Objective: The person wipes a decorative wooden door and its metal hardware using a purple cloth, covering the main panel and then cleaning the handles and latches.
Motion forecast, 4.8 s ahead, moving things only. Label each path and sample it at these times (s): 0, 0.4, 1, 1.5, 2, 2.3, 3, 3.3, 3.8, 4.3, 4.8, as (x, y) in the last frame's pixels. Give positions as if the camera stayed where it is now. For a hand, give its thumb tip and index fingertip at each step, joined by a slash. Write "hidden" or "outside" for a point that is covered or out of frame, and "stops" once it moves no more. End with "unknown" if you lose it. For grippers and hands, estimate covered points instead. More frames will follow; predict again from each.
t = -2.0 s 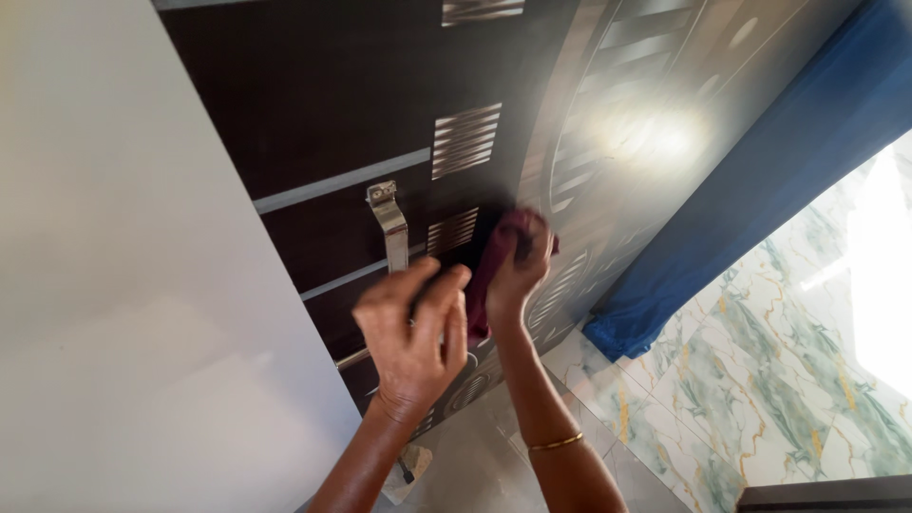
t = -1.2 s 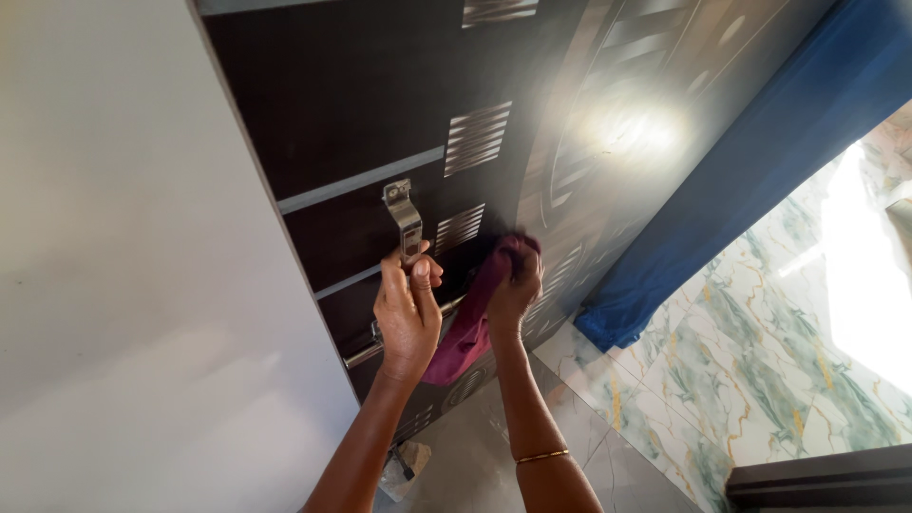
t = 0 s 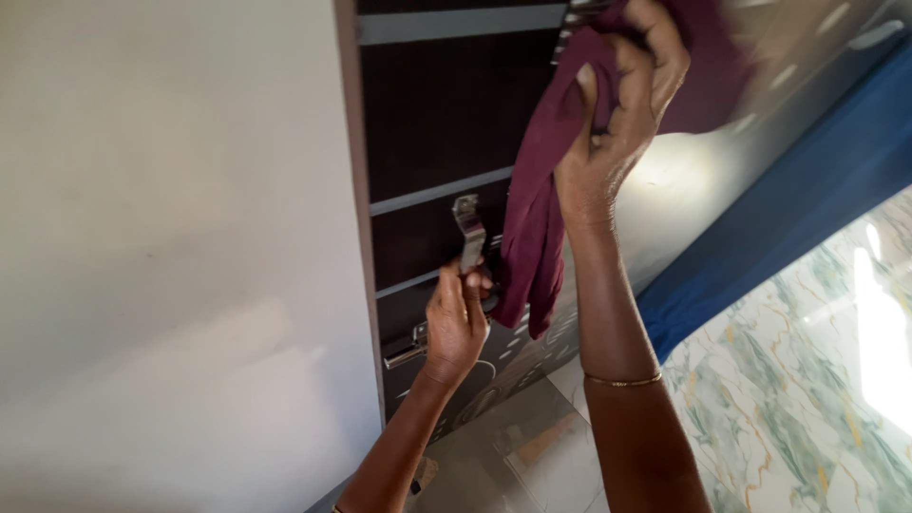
purple cloth: (563, 135) (529, 212) (559, 31) (517, 118) (624, 129) (703, 93) (745, 90) (796, 43) (849, 80) (832, 98) (865, 50)
decorative wooden door: (584, 228) (586, 226) (594, 201) (588, 226) (613, 223) (619, 202) (574, 177) (582, 171) (575, 171) stops
left hand: (474, 274)/(470, 258) (481, 282)/(476, 269) (456, 284)/(452, 272) (508, 217)/(544, 170) (624, 182)/(646, 85) (695, 130)/(717, 21) (738, 110)/(754, 8) (869, 42)/outside (905, 56)/outside (838, 95)/(881, 29) outside
right hand: (577, 71)/(585, 59) (494, 245)/(537, 157) outside (419, 141)/(416, 64) (587, 52)/outside (676, 40)/outside (722, 58)/(770, 6) (744, 18)/outside outside (840, 74)/(896, 26) outside

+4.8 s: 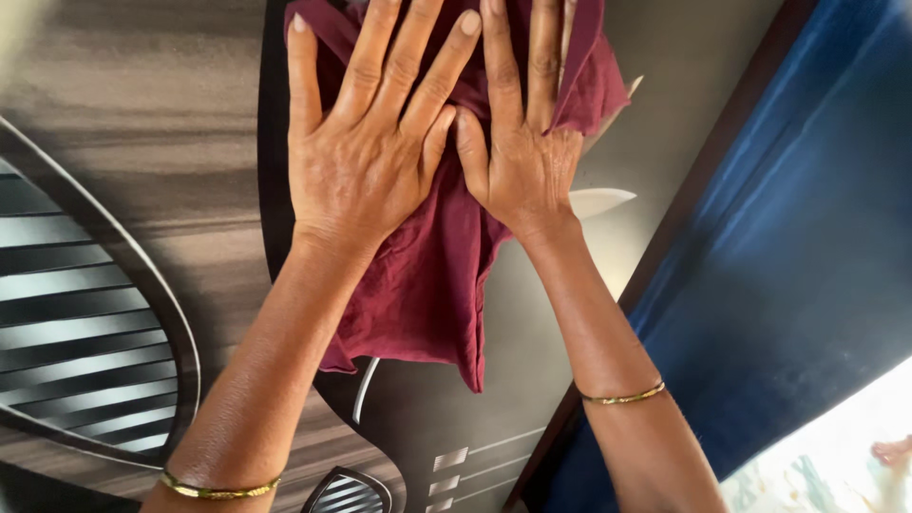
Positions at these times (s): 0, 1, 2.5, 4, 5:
purple cloth: (449, 185) (436, 244) outside outside outside
left hand: (459, 106)/(467, 23) (432, 201)/(448, 146) outside outside outside
right hand: (463, 106)/(498, 13) (444, 196)/(473, 130) outside outside outside

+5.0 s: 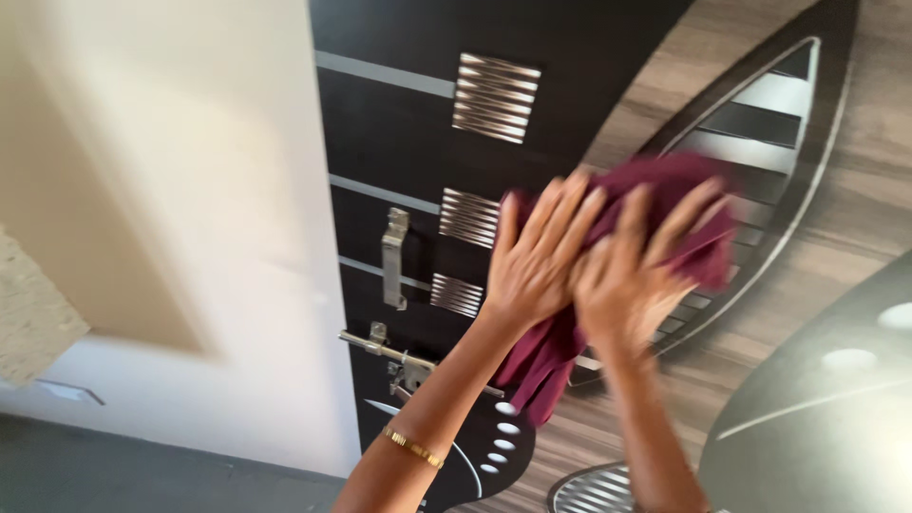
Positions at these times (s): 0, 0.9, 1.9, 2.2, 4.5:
purple cloth: (598, 264) (831, 260) outside outside hidden
left hand: (589, 248)/(590, 194) (853, 212)/outside outside unknown
right hand: (617, 229)/(641, 182) (897, 193)/outside unknown

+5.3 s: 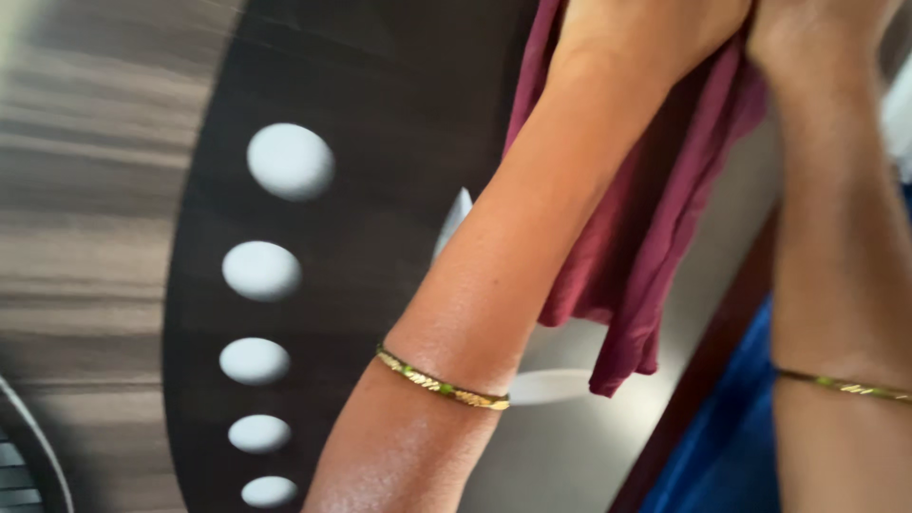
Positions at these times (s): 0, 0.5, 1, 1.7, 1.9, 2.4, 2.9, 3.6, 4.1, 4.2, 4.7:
purple cloth: hidden (717, 281) outside (816, 61) (804, 19) hidden hidden (683, 179) (675, 248) (668, 270) (636, 386)

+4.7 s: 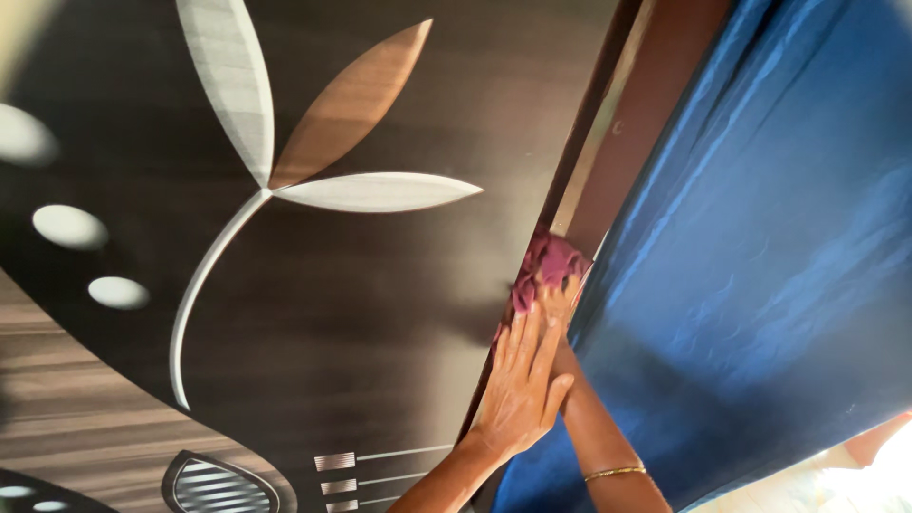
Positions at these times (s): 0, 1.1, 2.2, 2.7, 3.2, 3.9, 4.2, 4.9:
purple cloth: (549, 266) (603, 391) (631, 283) (606, 290) (577, 365) (516, 448) (519, 372) (528, 422)
left hand: (568, 377)/(551, 319) (595, 463)/(582, 424) (619, 331)/(632, 297) (597, 322)/(601, 297) (583, 388)/(581, 374) (521, 464)/(518, 452) (524, 449)/(502, 409) (528, 512)/(512, 481)
right hand: (522, 290)/(531, 261) (609, 398)/(596, 376) (646, 308)/(653, 287) (600, 303)/(612, 294) (572, 378)/(587, 365) (530, 444)/(539, 435) (519, 388)/(527, 364) (511, 441)/(509, 408)

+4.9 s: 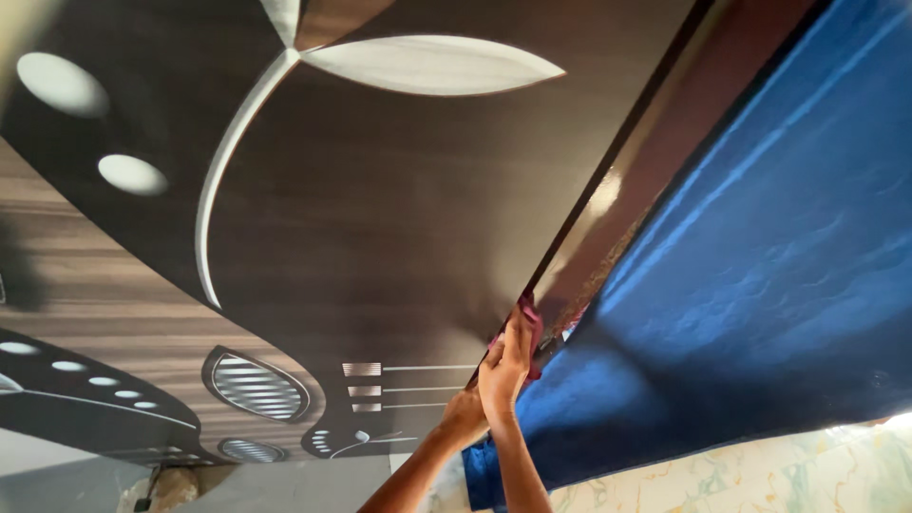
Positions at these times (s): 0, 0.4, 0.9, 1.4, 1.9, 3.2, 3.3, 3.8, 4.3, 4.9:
purple cloth: (527, 325) (523, 325) (513, 353) (479, 367) (347, 144) (334, 373) (320, 353) (116, 201) (210, 313) (254, 372)
left hand: (501, 402)/(494, 372) (497, 402)/(490, 364) (505, 398)/(487, 382) (424, 364)/(442, 344) (319, 189)/(315, 131) (291, 372)/(283, 372) (259, 358)/(247, 363) (107, 244)/(73, 209) (186, 335)/(191, 313) (268, 384)/(271, 373)
right hand: (505, 337)/(513, 305) (506, 349)/(513, 324) (516, 361)/(522, 343) (497, 366)/(516, 347) (407, 205)/(422, 154) (379, 375)/(378, 370) (386, 358)/(389, 354) (161, 232)/(125, 188) (231, 317)/(207, 296) (292, 378)/(280, 361)

